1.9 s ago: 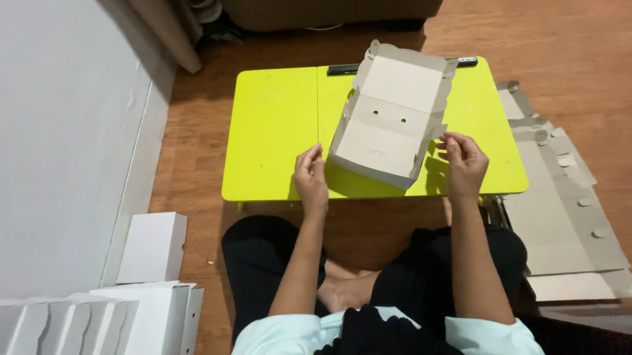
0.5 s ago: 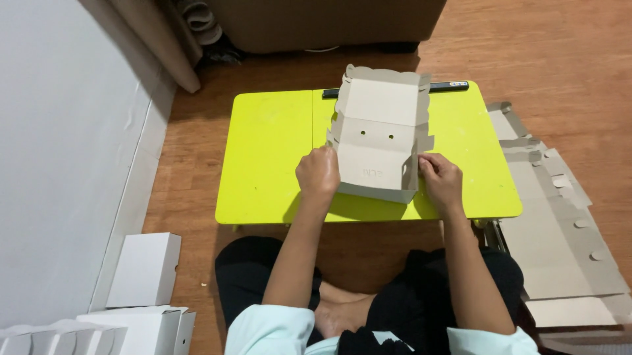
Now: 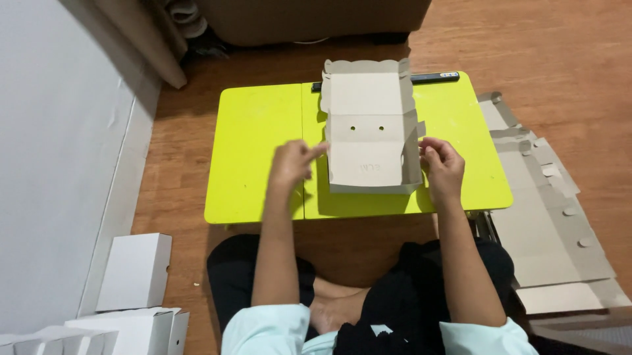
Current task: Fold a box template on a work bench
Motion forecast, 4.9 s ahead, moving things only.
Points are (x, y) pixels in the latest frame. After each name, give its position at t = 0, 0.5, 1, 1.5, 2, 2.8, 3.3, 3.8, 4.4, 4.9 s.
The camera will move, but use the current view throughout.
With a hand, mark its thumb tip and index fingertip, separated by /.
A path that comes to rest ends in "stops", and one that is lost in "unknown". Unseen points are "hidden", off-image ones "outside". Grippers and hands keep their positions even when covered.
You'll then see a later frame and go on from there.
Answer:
folding cardboard box with scalloped lid: (369, 128) (369, 127) (366, 135) (356, 130) (349, 134) (356, 142) (356, 138) (352, 141) (350, 147) (347, 143)
left hand: (326, 149)/(313, 165) (334, 120)/(333, 123) (340, 131)/(323, 124) (325, 126)/(320, 112) (305, 121)/(309, 115) (315, 124)/(317, 119) (324, 127)/(320, 120) (311, 116)/(313, 116) (274, 114)/(273, 106) (390, 95)/(382, 99)
right hand: (428, 150)/(424, 139) (423, 126)/(414, 120) (403, 145)/(399, 133) (401, 142)/(396, 126) (400, 135)/(395, 125) (402, 142)/(394, 126) (404, 142)/(392, 129) (395, 144)/(389, 130) (401, 140)/(393, 125) (395, 137)/(387, 124)

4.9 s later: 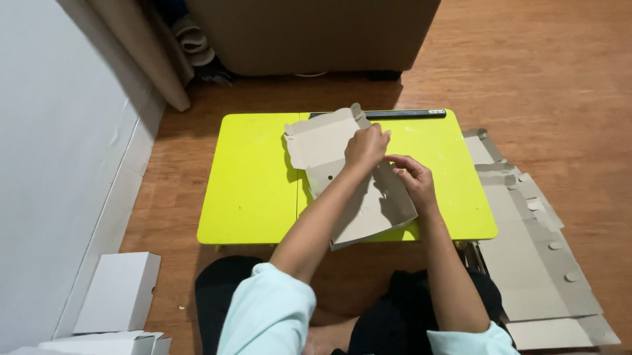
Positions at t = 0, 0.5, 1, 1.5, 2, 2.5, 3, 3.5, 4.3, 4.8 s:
folding cardboard box with scalloped lid: (346, 175) (347, 170) (349, 164) (343, 162) (342, 164) (341, 164) (360, 156) (351, 164) (350, 171) (350, 166)
left hand: (387, 132)/(380, 135) (382, 139)/(382, 135) (372, 132)/(375, 131) (369, 134)/(372, 132) (364, 143)/(370, 137) (370, 153)/(365, 151) (396, 158)/(402, 151) (385, 171)/(385, 169) (380, 182)/(381, 185) (381, 180)/(386, 178)
right hand: (393, 172)/(385, 159) (395, 162)/(389, 158) (398, 160)/(393, 158) (395, 157)/(385, 159) (397, 152)/(387, 160) (389, 166)/(387, 163) (406, 159)/(404, 155) (394, 169)/(397, 161) (390, 179)/(398, 169) (395, 178)/(404, 167)

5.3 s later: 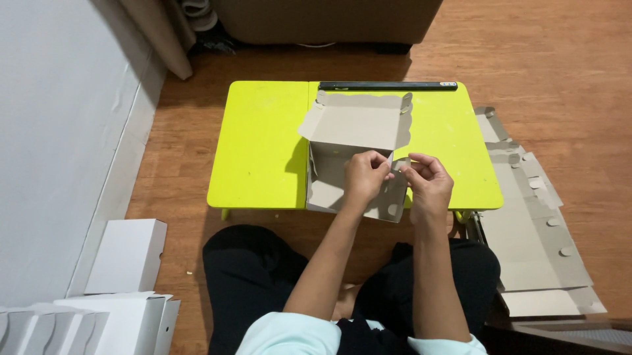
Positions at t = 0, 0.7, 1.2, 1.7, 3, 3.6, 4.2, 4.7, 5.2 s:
folding cardboard box with scalloped lid: (355, 154) (355, 154) (353, 154) (353, 154) (373, 159) (375, 155) stops
left hand: (388, 165)/(391, 165) (391, 169)/(392, 162) (388, 168)/(390, 160) (395, 170)/(396, 154) (318, 154)/(321, 164) (325, 164)/(325, 170) (330, 164)/(331, 167) (330, 165)/(330, 168) (341, 164)/(337, 168)
right hand: (399, 167)/(410, 153) (394, 162)/(405, 150) (394, 158)/(398, 153) (393, 156)/(394, 149) (333, 140)/(344, 154) (338, 160)/(337, 162) (342, 159)/(339, 160) (344, 162)/(344, 161) (344, 164)/(346, 165)

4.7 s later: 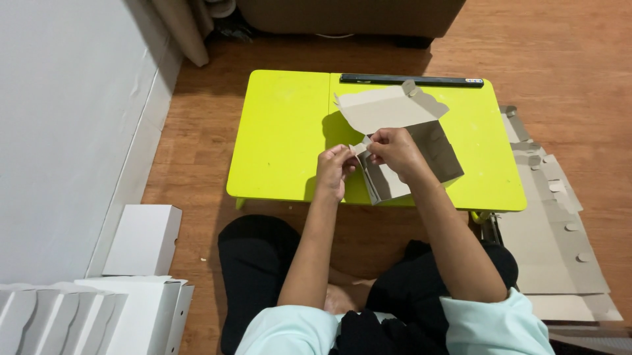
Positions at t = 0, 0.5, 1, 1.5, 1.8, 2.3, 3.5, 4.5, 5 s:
folding cardboard box with scalloped lid: (402, 139) (403, 142) (404, 143) (404, 143) (404, 144) (403, 144) (405, 143) (405, 142) (415, 135)
left hand: (355, 150)/(355, 154) (365, 150)/(361, 155) (366, 149)/(363, 153) (362, 151)/(359, 157) (361, 153)/(358, 159) (365, 151)/(362, 157) (363, 151)/(359, 155) (361, 152)/(359, 159) (373, 145)/(367, 147)
right hand: (369, 148)/(368, 148) (368, 150)/(370, 152) (372, 148)/(367, 148) (374, 149)/(368, 148) (373, 148)/(367, 148) (367, 153)/(366, 153) (371, 149)/(366, 148) (366, 152)/(372, 149) (382, 143)/(381, 142)

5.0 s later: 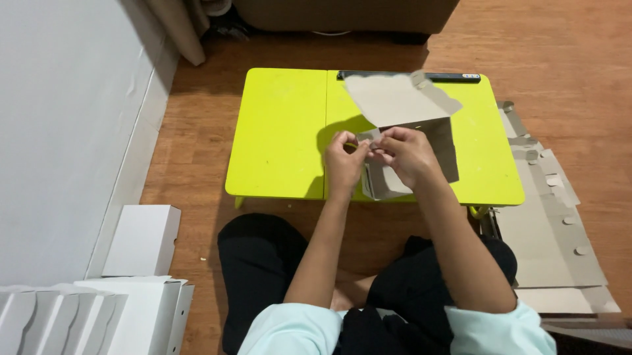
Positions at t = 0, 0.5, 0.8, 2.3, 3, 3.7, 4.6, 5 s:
folding cardboard box with scalloped lid: (407, 134) (413, 114) (397, 112) (394, 110) (393, 109) (385, 109) (382, 106) (382, 104)
left hand: (365, 144)/(360, 146) (375, 143)/(369, 146) (361, 141)/(357, 144) (350, 139)/(343, 132) (349, 144)/(347, 137) (350, 145)/(346, 134) (348, 135)/(337, 123) (343, 135)/(340, 126)
right hand: (374, 142)/(373, 141) (382, 139)/(384, 135) (373, 140)/(373, 136) (357, 141)/(358, 135) (354, 143)/(354, 138) (354, 142)/(353, 141) (354, 142)/(355, 127) (358, 142)/(357, 129)

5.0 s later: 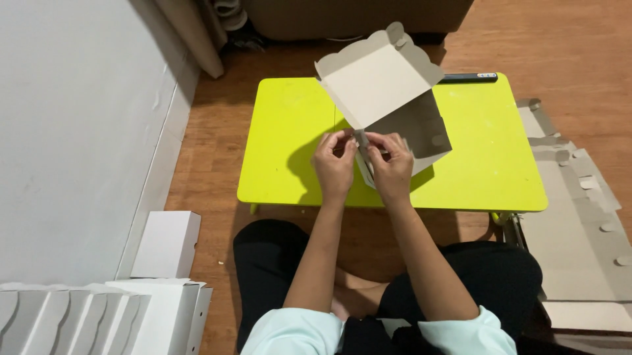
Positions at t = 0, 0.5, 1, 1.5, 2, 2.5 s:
folding cardboard box with scalloped lid: (391, 109) (389, 115) (389, 115) (396, 133) (391, 151) (389, 145)
left hand: (353, 140)/(350, 132) (351, 141)/(348, 131) (358, 141)/(358, 134) (348, 137)/(352, 128) (349, 134)/(345, 124) (360, 132)/(352, 146)
right hand: (368, 147)/(367, 134) (363, 148)/(361, 135) (361, 148)/(359, 139) (352, 163)/(345, 142) (439, 149)/(424, 142) (434, 147)/(429, 137)

